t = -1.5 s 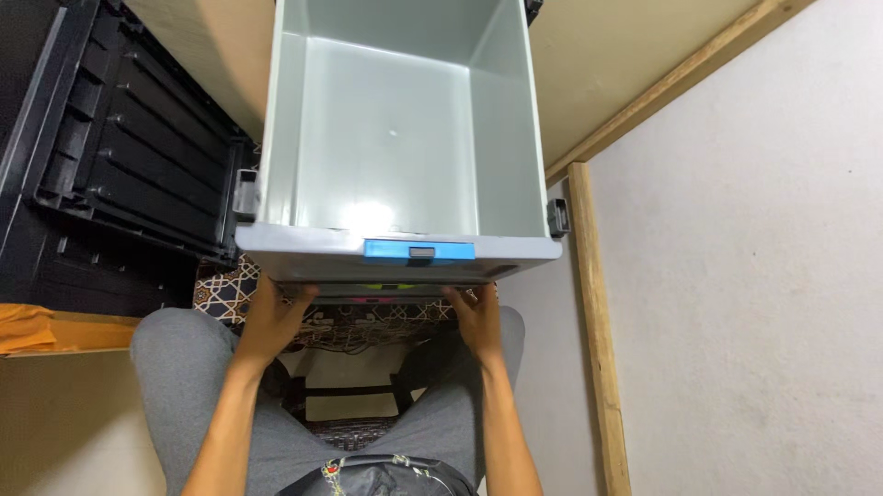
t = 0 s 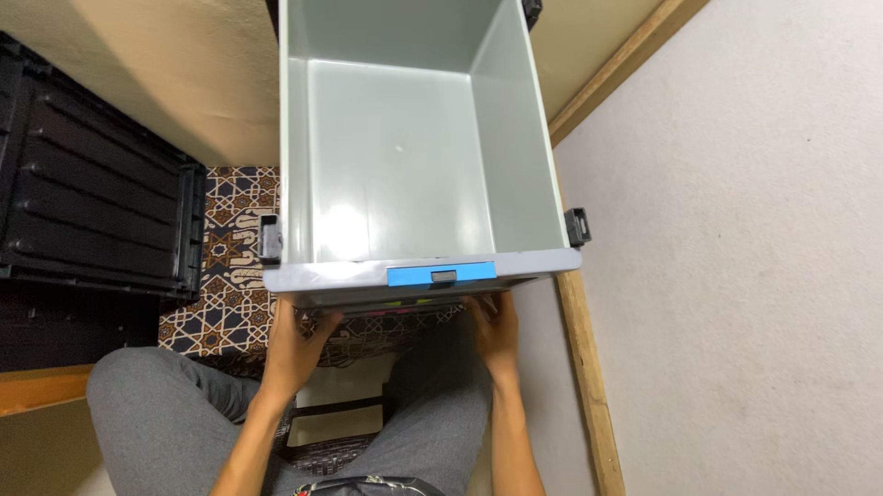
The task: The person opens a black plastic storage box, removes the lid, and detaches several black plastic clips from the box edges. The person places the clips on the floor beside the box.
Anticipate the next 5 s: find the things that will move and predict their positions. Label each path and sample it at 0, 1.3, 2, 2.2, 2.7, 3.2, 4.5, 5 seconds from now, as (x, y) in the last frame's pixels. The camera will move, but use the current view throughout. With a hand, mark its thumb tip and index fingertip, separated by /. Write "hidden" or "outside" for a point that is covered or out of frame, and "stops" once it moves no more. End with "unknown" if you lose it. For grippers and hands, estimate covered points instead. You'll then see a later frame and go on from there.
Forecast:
gray plastic drawer cabinet: (414, 172) (430, 163) stops
black plastic support post: (272, 241) (272, 241) (272, 241) (272, 251) (277, 253) (277, 254) (283, 252) (256, 253)
left hand: (337, 315)/(310, 277) (330, 320)/(302, 282) (295, 291)/(289, 242) (301, 291)/(302, 249) (309, 293)/(311, 254) (308, 292)/(310, 256) (310, 291)/(311, 249) (298, 283)/(298, 248)
right hand: (467, 297)/(481, 273) (457, 331)/(466, 321) (306, 284)/(295, 217) (277, 280)/(267, 206) (286, 283)/(276, 216) (284, 281)/(275, 215) (277, 287)/(279, 218) (274, 280)/(265, 215)

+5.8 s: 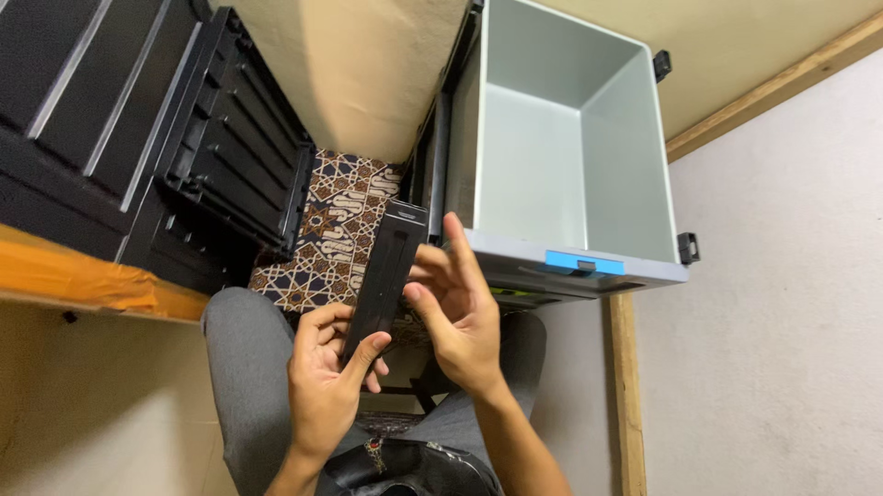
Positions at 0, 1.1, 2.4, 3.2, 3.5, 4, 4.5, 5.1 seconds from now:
black plastic support post: (385, 282) (367, 321) (318, 291) (319, 275) (311, 287) (298, 291) (285, 286) (288, 267)
left hand: (383, 340)/(359, 310) (352, 366)/(350, 352) (315, 329)/(328, 308) (317, 301)/(308, 291) (311, 314)/(307, 314) (313, 316)/(308, 315) (314, 315)/(303, 304) (314, 309)/(308, 295)
right hand: (412, 292)/(451, 221) (377, 332)/(386, 276) (335, 325)/(337, 293) (332, 305)/(335, 285) (344, 309)/(336, 287) (339, 305)/(321, 287) (328, 295)/(312, 276) (341, 313)/(339, 293)

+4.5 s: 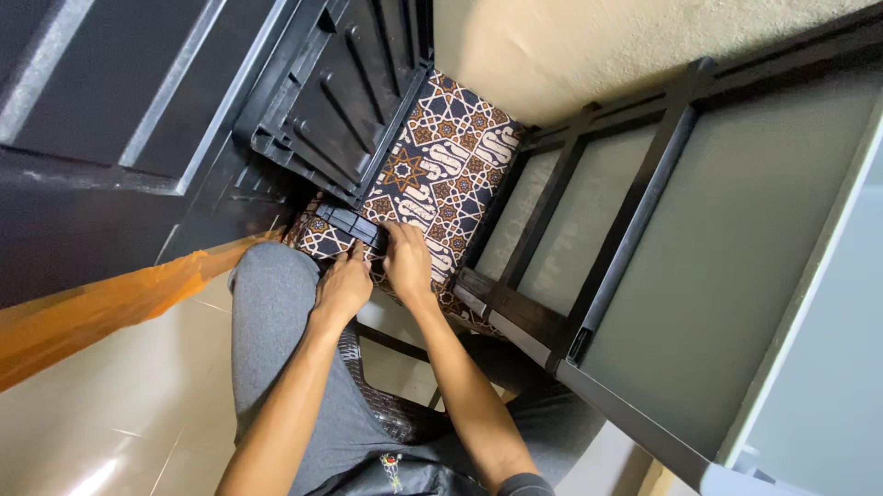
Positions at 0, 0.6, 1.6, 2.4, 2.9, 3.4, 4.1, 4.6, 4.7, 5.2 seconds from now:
black plastic support post: (352, 226) (369, 206) stops
black plastic support post: (786, 48) (786, 48) (786, 48) (786, 48) (812, 46) (833, 54) (880, 29) outside outside (646, 463)
left hand: (368, 263)/(358, 240) (374, 263)/(371, 238) outside (800, 103)/(799, 74) (755, 96)/(770, 36) (754, 103)/(775, 49) (799, 81)/(811, 29) outside outside outside
right hand: (394, 250)/(385, 221) (411, 295)/(417, 273) outside outside outside outside outside outside outside outside/(733, 488)

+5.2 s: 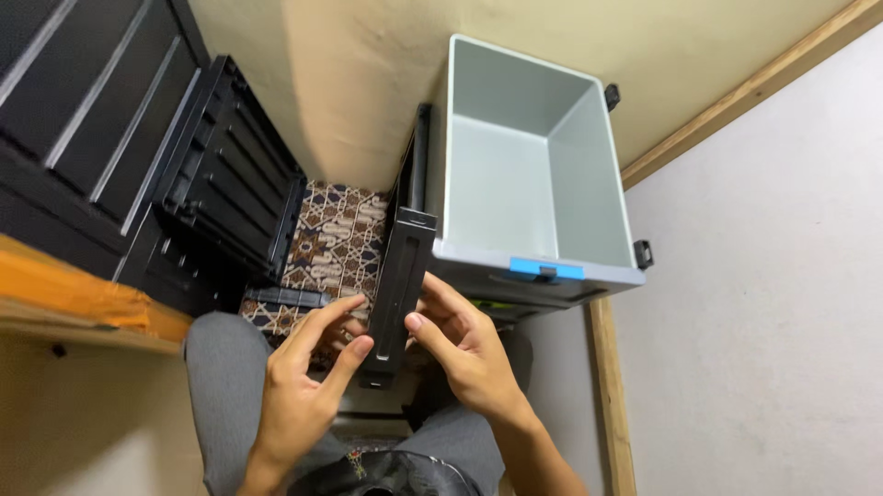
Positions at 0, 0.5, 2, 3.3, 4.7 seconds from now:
black plastic support post: (397, 296) (378, 341) (304, 331) (274, 324) (266, 303)
left hand: (371, 343)/(360, 299) (361, 383)/(355, 341) (294, 342)/(305, 340) (287, 335)/(276, 338) (294, 306)/(297, 306)
right hand: (412, 321)/(406, 269) (393, 361)/(385, 317) (332, 380)/(352, 323) (310, 335)/(302, 310) (335, 321)/(339, 301)

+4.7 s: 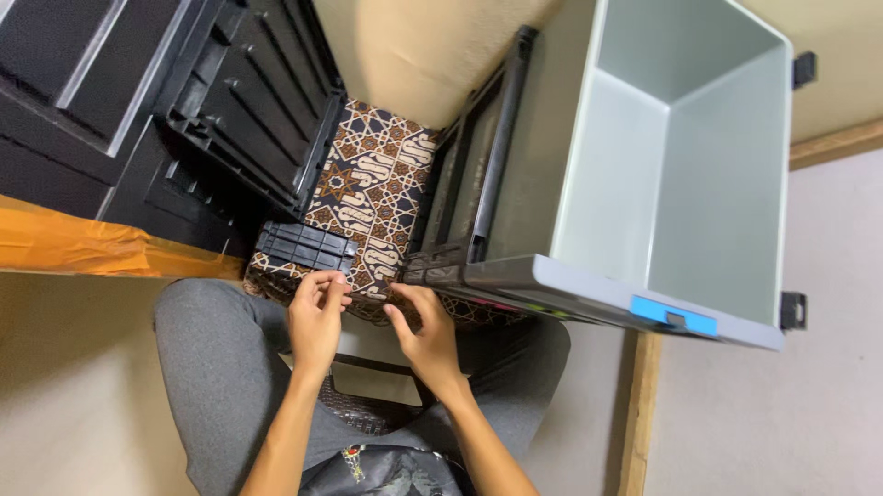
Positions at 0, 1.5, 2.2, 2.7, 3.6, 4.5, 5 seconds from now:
black plastic support post: (792, 310) (792, 320) (756, 327) (734, 322) (734, 325) (757, 330) (782, 358)
left hand: (339, 276)/(342, 275) (876, 347)/(876, 308) (837, 341)/(803, 300) (816, 346)/(815, 318) (814, 340)/(805, 318) (840, 354)/(854, 331) (874, 322)/(876, 310)
right hand: (388, 307)/(395, 285) (852, 357)/(846, 303) (806, 358)/(776, 304) (756, 346)/(734, 306) (763, 343)/(732, 310) (782, 350)/(754, 313) (867, 393)/(815, 351)

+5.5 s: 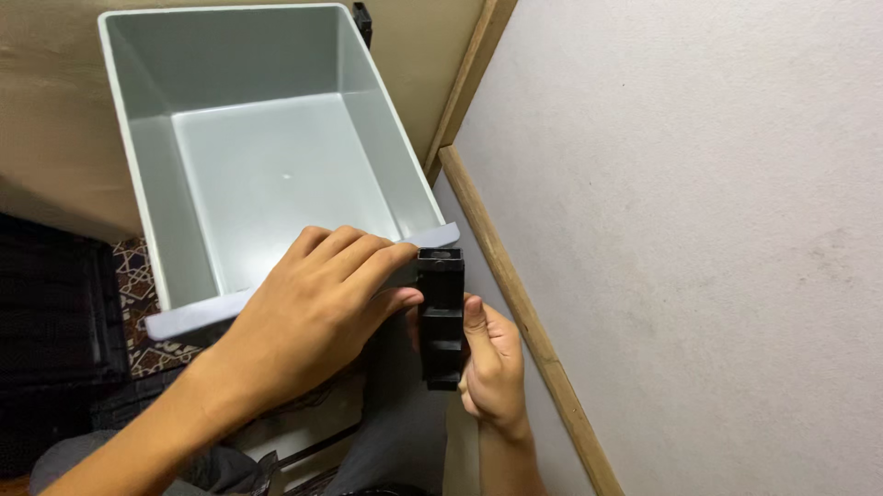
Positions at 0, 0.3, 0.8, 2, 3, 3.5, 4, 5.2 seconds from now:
black plastic support post: (441, 318) (347, 396) (195, 484) (106, 495) (83, 470) (99, 409) (138, 388) (174, 384)
left hand: (411, 303)/(408, 255) (309, 381)/(297, 332) (125, 470)/(121, 435) outside/(21, 472) (38, 483)/(64, 445) (44, 436)/(60, 411) (117, 434)/(129, 424) (173, 422)/(179, 413)
right hand: (475, 298)/(423, 306) (383, 355)/(334, 372) (233, 433)/(194, 448) outside/(136, 464) (134, 492)/(125, 452) (135, 435)/(133, 410) (180, 391)/(162, 381) (228, 394)/(199, 372)

